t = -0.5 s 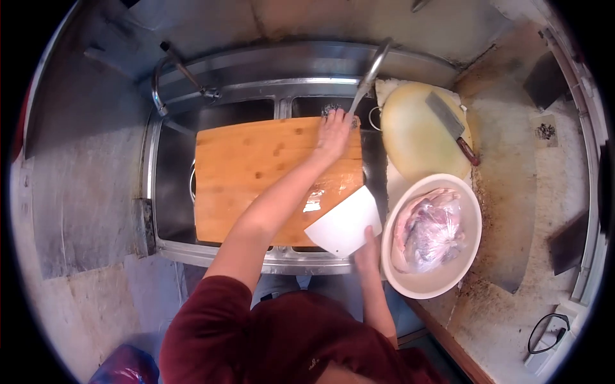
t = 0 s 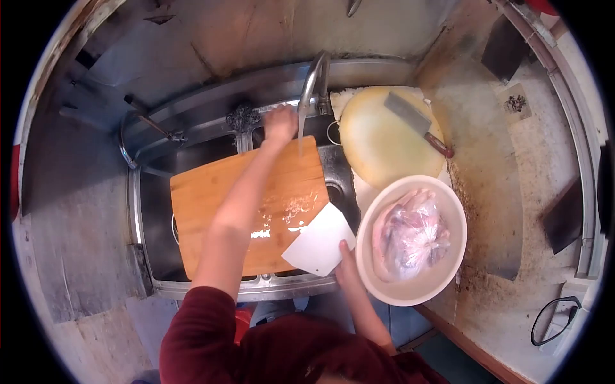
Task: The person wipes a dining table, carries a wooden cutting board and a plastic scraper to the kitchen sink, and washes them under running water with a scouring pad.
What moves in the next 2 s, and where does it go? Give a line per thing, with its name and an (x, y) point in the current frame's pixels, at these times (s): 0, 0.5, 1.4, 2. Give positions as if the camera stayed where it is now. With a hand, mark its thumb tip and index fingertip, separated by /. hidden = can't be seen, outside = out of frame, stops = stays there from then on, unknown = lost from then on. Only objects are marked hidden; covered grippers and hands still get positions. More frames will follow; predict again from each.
wooden cutting board: (254, 207) (264, 208) (244, 212) (225, 219)
white plastic scraper: (320, 242) (320, 241) (321, 238) (319, 221)
left hand: (294, 115)/(288, 110) (324, 110)/(326, 115) (175, 225)/(178, 229) (154, 229)/(159, 232)
right hand: (342, 242)/(345, 234) (343, 242)/(343, 235) (344, 236)/(339, 230) (339, 220)/(335, 217)

